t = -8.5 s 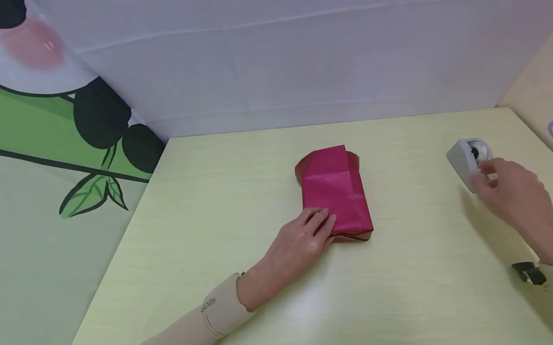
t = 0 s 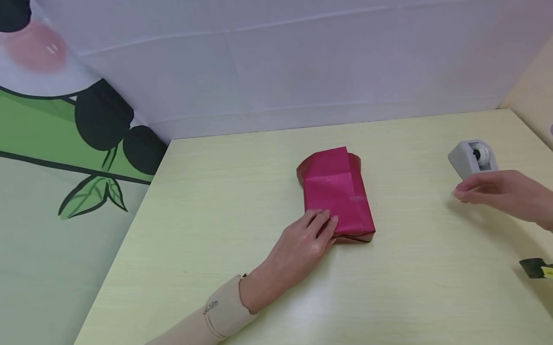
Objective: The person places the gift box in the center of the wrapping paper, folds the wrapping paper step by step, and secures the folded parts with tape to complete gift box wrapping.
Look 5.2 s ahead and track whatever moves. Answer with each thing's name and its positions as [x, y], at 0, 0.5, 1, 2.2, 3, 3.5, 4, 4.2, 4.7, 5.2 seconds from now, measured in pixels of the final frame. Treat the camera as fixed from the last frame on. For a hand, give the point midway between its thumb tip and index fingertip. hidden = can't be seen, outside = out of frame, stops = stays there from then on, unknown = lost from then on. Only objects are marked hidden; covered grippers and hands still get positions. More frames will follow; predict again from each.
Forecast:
small piece of clear tape: [455, 195] [433, 203] [417, 205] [386, 202] [371, 211] [355, 217] [349, 216] [345, 222] [340, 226] hidden
right hand: [448, 193] [428, 203] [411, 207] [382, 206] [366, 215] [356, 220] [347, 225] [346, 233] [339, 238] [330, 240]

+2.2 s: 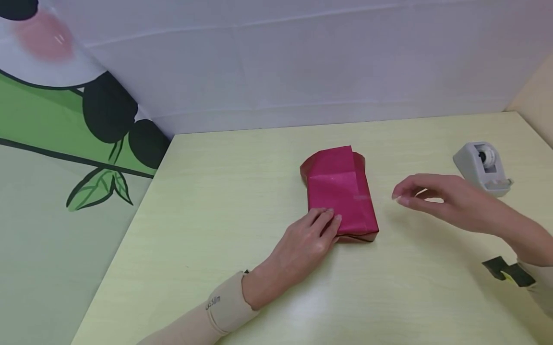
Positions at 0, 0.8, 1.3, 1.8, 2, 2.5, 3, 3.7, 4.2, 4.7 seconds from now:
small piece of clear tape: [395, 199] [380, 208] [365, 213] [358, 213] [355, 218] [349, 222] hidden hidden hidden hidden
right hand: [391, 203] [375, 211] [365, 217] [356, 221] [355, 228] [349, 234] [339, 235] [330, 228] [329, 227] [330, 223]

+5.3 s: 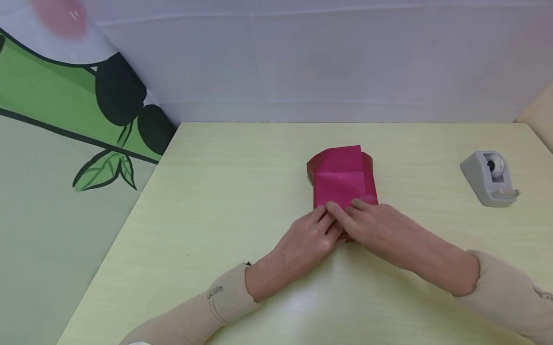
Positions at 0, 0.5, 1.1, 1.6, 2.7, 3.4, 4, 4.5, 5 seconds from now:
left hand: [335, 226] [335, 220] [337, 222] [337, 223] [337, 224] [341, 223] [325, 202] [322, 192] [325, 193]
right hand: [334, 221] [339, 225] [343, 230] [350, 228] [350, 233] [356, 229] [357, 215] [363, 198] [361, 197]

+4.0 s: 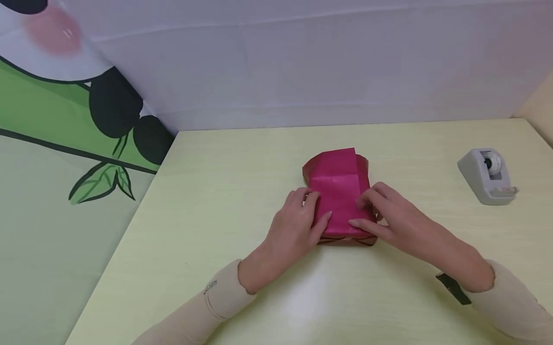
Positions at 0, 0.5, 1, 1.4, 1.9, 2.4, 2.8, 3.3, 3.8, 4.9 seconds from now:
gift box in magenta wrapping paper: [340, 197] [341, 198] [342, 198] [341, 192] [338, 186] [340, 184] stops
left hand: [315, 206] [312, 196] [316, 197] [314, 190] [306, 184] [307, 182] [306, 181] [305, 182] [303, 179] [303, 175]
right hand: [348, 218] [354, 201] [352, 200] [352, 195] [354, 187] [357, 187] [360, 185] [364, 186] [362, 187] [365, 177]

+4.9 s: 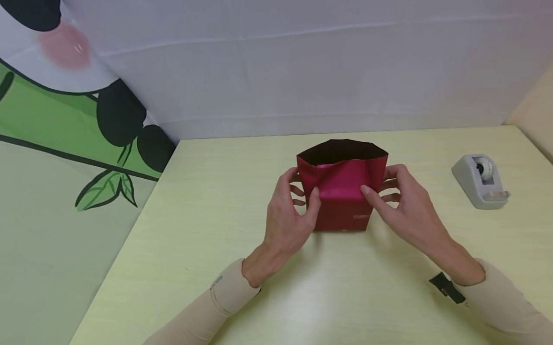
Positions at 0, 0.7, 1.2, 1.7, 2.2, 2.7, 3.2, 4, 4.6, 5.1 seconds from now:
left hand: [302, 180] [305, 178] [304, 178] [304, 181] [306, 183] [307, 184] [309, 182] [307, 180] [305, 179] [312, 172]
right hand: [362, 182] [361, 179] [359, 177] [358, 183] [360, 188] [360, 189] [363, 184] [359, 177] [353, 172] [353, 162]

